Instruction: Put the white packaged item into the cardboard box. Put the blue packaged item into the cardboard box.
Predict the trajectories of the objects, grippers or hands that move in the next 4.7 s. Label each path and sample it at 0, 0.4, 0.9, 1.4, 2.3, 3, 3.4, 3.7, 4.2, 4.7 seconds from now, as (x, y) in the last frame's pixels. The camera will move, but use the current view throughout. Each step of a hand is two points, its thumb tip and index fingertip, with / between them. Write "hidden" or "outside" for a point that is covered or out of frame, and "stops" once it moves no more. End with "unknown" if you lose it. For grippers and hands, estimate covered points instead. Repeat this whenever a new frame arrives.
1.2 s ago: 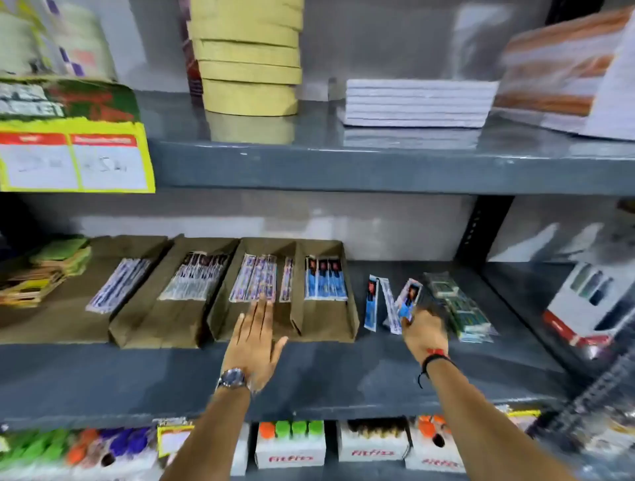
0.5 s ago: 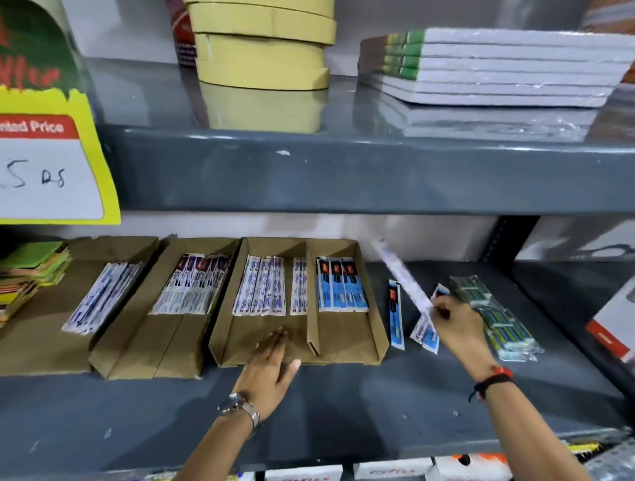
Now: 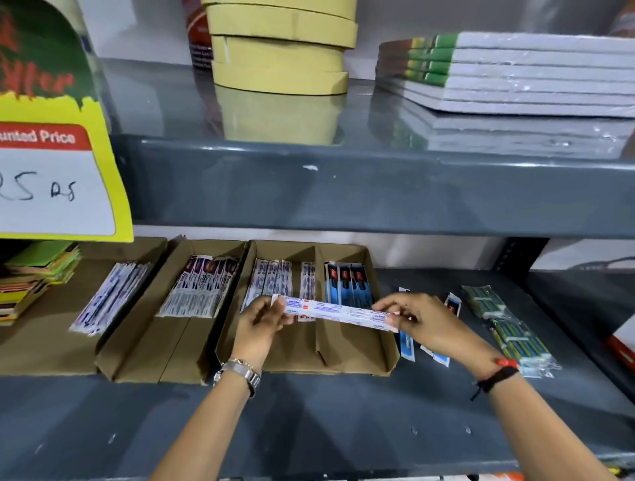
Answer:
white pen refill packet: (334, 312) (327, 278) (299, 290) hidden hidden hidden hidden hidden hidden hidden
blue pen refill packet: (406, 335) (406, 335) (406, 335) (406, 335) (368, 316) (351, 293) stops
blue pen refill packet: (450, 312) (450, 312) (450, 312) (450, 312) (450, 312) (450, 312) (450, 312) (465, 321) (380, 312) (383, 278)
left hand: (285, 300)/(286, 309) (291, 336)/(277, 332) (293, 353)/(275, 351) (291, 357)/(279, 361) (315, 291)/(315, 306) (311, 346)/(289, 352) (306, 346)/(285, 361) (314, 347)/(290, 345) (318, 287)/(322, 296) (307, 317)/(289, 301)
right hand: (383, 317)/(368, 314) (333, 296)/(327, 287) (313, 294)/(304, 294) (417, 352)/(419, 345) (412, 319)/(397, 315) (377, 292)/(373, 294) (447, 355)/(464, 349) (473, 356)/(472, 359) (400, 323)/(390, 316) (398, 301)/(388, 289)

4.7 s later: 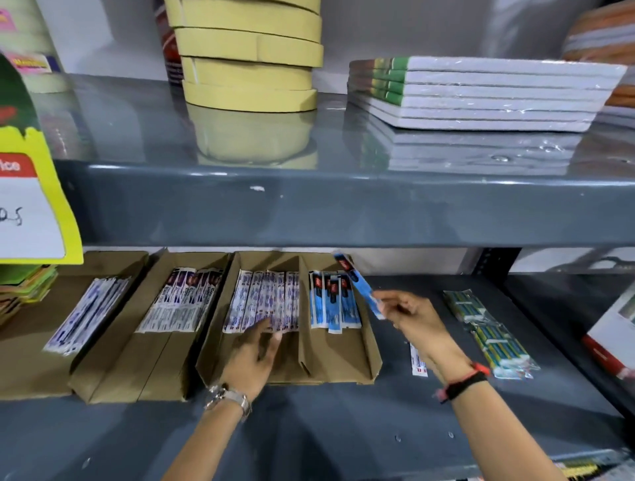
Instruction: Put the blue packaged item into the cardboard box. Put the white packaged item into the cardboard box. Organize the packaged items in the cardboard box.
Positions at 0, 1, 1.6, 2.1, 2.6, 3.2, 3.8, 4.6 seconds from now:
white pen refill packet: (418, 355) (415, 332) (325, 314) (293, 284) (271, 297) hidden hidden hidden
left hand: (288, 327)/(271, 311) (286, 359)/(267, 372) (281, 295)/(287, 307) (267, 338)/(254, 331) (263, 354)/(248, 367) (278, 328)/(259, 283) (292, 324)/(275, 282) (337, 327)/(322, 277)
right hand: (379, 308)/(369, 296) (423, 357)/(425, 353) (358, 322)/(355, 321) (322, 307)/(313, 295) (280, 297)/(286, 306) (283, 336)/(285, 314) (317, 303)/(311, 283) (342, 321)/(341, 305)

